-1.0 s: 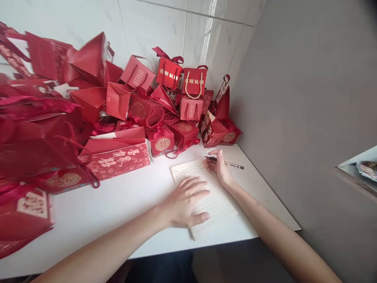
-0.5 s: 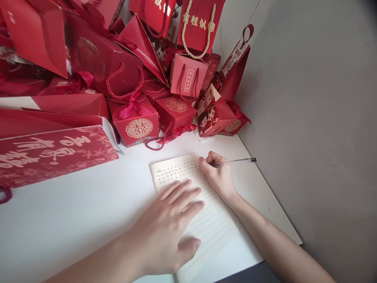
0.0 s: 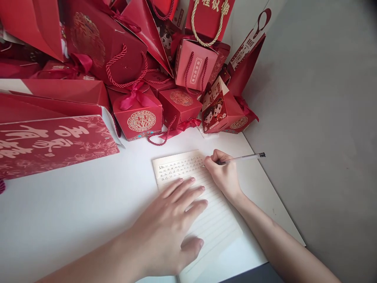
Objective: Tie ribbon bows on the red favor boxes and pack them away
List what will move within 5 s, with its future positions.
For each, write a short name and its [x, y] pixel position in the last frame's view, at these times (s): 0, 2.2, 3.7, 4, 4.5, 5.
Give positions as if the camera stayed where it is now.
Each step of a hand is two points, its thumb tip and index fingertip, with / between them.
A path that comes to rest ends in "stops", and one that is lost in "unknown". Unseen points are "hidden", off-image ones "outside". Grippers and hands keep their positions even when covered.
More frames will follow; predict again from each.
black and clear pen: [237, 159] [233, 174] stops

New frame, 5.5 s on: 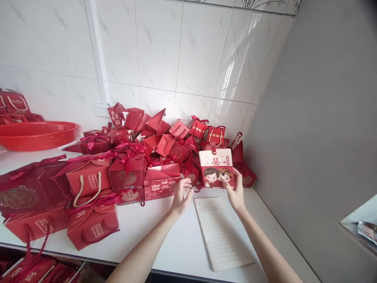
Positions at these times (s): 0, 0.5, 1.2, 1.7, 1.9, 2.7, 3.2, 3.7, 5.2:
red and white favor box with cartoon couple: [217, 168] [193, 198] [199, 209] [196, 209] [196, 210] [199, 212] stops
left hand: [193, 189]/[190, 181] [188, 189]/[186, 189] [196, 189]/[196, 182] [202, 193]/[196, 191] [201, 191]/[199, 191] [200, 195]/[208, 186] [201, 197]/[208, 188] [201, 198]/[202, 182] [201, 197]/[200, 199]
right hand: [224, 179]/[231, 169] [207, 191]/[208, 180] [207, 192]/[206, 184] [203, 194]/[206, 192] [204, 196]/[210, 187] [206, 196]/[207, 195] [207, 197]/[207, 197] stops

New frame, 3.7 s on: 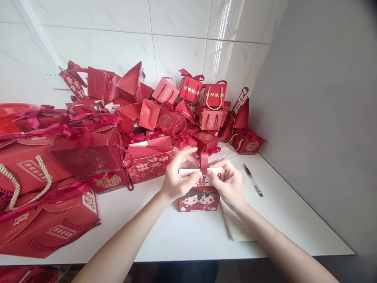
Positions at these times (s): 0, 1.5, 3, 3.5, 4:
left hand: [200, 173]/[200, 153] [201, 172]/[199, 174] [198, 172]/[209, 166] stops

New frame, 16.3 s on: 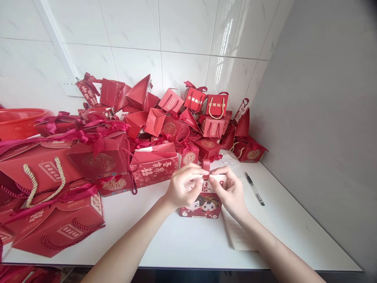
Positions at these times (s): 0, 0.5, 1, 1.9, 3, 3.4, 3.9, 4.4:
red and white favor box with cartoon couple: [201, 197] [201, 198] [202, 197] [224, 169] [208, 157] [207, 156] [209, 159] [212, 158]
left hand: [202, 179]/[210, 175] [202, 180]/[209, 175] [200, 181]/[208, 173] [204, 187]/[200, 154] [185, 154]/[192, 158] [191, 156]/[188, 152] [191, 157]/[187, 151] [191, 167]/[185, 145]
right hand: [210, 176]/[212, 178] [211, 177]/[213, 178] [212, 178]/[215, 166] [236, 160]/[232, 154] [225, 161]/[227, 173] [224, 161]/[229, 171] [225, 160]/[226, 167] [226, 161]/[222, 160]

